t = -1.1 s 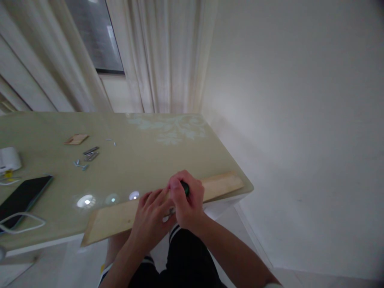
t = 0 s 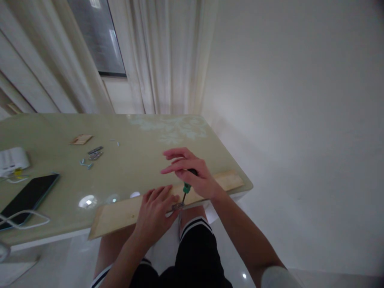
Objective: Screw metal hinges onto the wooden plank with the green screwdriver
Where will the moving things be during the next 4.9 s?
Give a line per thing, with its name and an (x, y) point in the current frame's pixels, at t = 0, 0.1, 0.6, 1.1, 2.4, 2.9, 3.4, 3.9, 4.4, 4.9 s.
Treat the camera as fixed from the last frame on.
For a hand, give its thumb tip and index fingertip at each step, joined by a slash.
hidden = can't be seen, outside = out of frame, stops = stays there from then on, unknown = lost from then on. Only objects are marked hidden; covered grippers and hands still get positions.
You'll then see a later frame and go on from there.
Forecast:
green-handled screwdriver: (187, 187) (186, 184) (191, 189) (187, 186) (193, 196) (184, 178) (194, 186) (185, 191) (190, 184) (192, 191)
right hand: (175, 174)/(165, 177) (174, 175)/(159, 177) (178, 172)/(171, 175) (181, 173)/(159, 180) (178, 177)/(181, 195) (176, 162)/(165, 164) (177, 176)/(181, 190) (181, 193)/(180, 183) (186, 190)/(197, 180) (196, 191)/(200, 188)

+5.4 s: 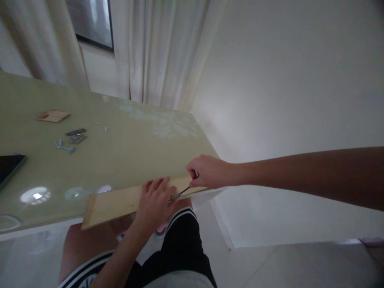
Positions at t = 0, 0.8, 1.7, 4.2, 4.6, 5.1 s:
green-handled screwdriver: (192, 183) (185, 188) (195, 178) hidden (182, 192) (185, 188)
right hand: (192, 185)/(195, 181) (195, 182)/(197, 183) (201, 182)/(195, 179) unknown

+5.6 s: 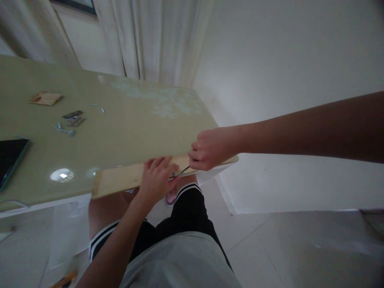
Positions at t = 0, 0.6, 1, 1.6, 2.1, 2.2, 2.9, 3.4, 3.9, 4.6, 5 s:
green-handled screwdriver: (187, 168) (194, 161) (212, 157) (187, 197) (189, 199) (190, 199) (188, 199) (187, 200) (188, 200) (192, 184) (188, 186)
long wooden plank: (168, 170) (168, 171) (169, 169) (175, 166) (175, 166) (175, 166) (175, 166) (175, 166) (174, 166) (170, 158) (169, 158)
small metal hinge: (175, 175) (175, 175) (176, 174) (178, 174) (178, 174) (178, 174) (177, 176) (176, 176) (176, 176) (171, 155) (171, 154)
left hand: (176, 175)/(176, 169) (176, 175)/(177, 169) (174, 175)/(176, 168) (171, 189)/(178, 186) (175, 187)/(169, 182) (176, 185)/(171, 182) (176, 179)/(174, 184) (175, 180)/(174, 185) (153, 181)/(159, 169) (150, 165)/(146, 166) (150, 163)/(144, 165)
right hand: (198, 158)/(198, 159) (200, 166)/(199, 157) (214, 162)/(218, 161) (183, 199)/(185, 206) (187, 201)/(189, 210) (187, 200)/(189, 209) (187, 202)/(185, 210) (186, 200)/(186, 212) (185, 202)/(188, 212) (190, 187)/(186, 196) (184, 187)/(185, 198)

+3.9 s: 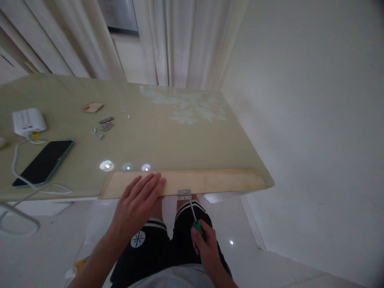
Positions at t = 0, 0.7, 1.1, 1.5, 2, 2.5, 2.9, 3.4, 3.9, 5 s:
green-handled screwdriver: (197, 225) (203, 207) (198, 210) (201, 210) (199, 219) (191, 230) (185, 230) (188, 226) (209, 216) (196, 204)
long wooden plank: (182, 182) (180, 172) (180, 171) (179, 172) (180, 177) (180, 184) (181, 187) stops
small metal hinge: (184, 194) (181, 169) (181, 167) (181, 168) (182, 174) (182, 188) (181, 196) stops
left hand: (159, 195)/(166, 183) (157, 177)/(155, 176) (157, 175)/(153, 176) (156, 177)/(156, 174) (156, 182)/(157, 177) (151, 191)/(162, 184) (151, 196)/(161, 187) (161, 199)/(166, 187) (177, 200)/(179, 201) (179, 203)/(179, 207)
right hand: (192, 227)/(195, 239) (199, 211)/(195, 220) (192, 210)/(193, 223) (196, 212)/(196, 223) (192, 219)/(190, 229) (185, 230)/(184, 240) (179, 236)/(180, 237) (181, 227)/(181, 234) (201, 216)/(194, 225) (188, 201)/(187, 213)

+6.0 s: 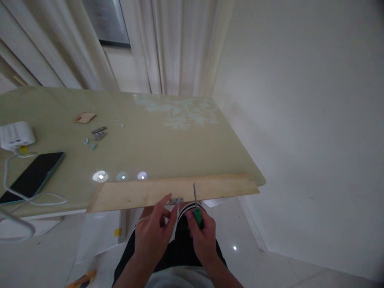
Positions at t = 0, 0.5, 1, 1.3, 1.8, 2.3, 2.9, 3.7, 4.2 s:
green-handled screwdriver: (197, 214) (206, 187) (203, 182) (200, 176) (200, 174) (199, 173) (198, 174) (199, 173) (205, 177)
left hand: (176, 209)/(172, 197) (175, 211)/(177, 208) (174, 203)/(175, 206) (174, 198)/(176, 198) (174, 197)/(175, 197) (167, 203)/(175, 203) (170, 203)/(177, 203) (169, 203)/(169, 197) (163, 199)/(163, 188)
right hand: (189, 211)/(189, 221) (201, 188)/(201, 191) (199, 181)/(200, 186) (195, 176)/(199, 184) (195, 175)/(202, 183) (194, 174)/(200, 181) (193, 174)/(198, 181) (194, 174)/(198, 180) (206, 180)/(209, 175)

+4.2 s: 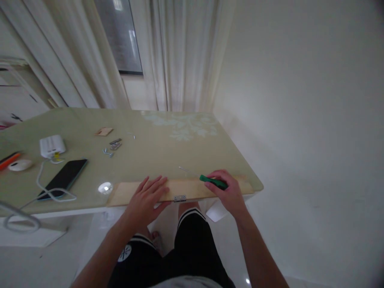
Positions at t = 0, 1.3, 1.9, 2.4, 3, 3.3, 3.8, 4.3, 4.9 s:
green-handled screwdriver: (205, 179) (191, 183) (182, 182) (177, 184) (182, 179) (178, 184) (171, 195) (175, 188) (180, 181)
right hand: (206, 182)/(209, 178) (186, 178)/(193, 176) (171, 172)/(187, 173) (168, 189)/(172, 181) (168, 173)/(182, 171) (171, 193)/(173, 190) (163, 202)/(165, 194) (160, 188)/(170, 180) (167, 176)/(177, 172)

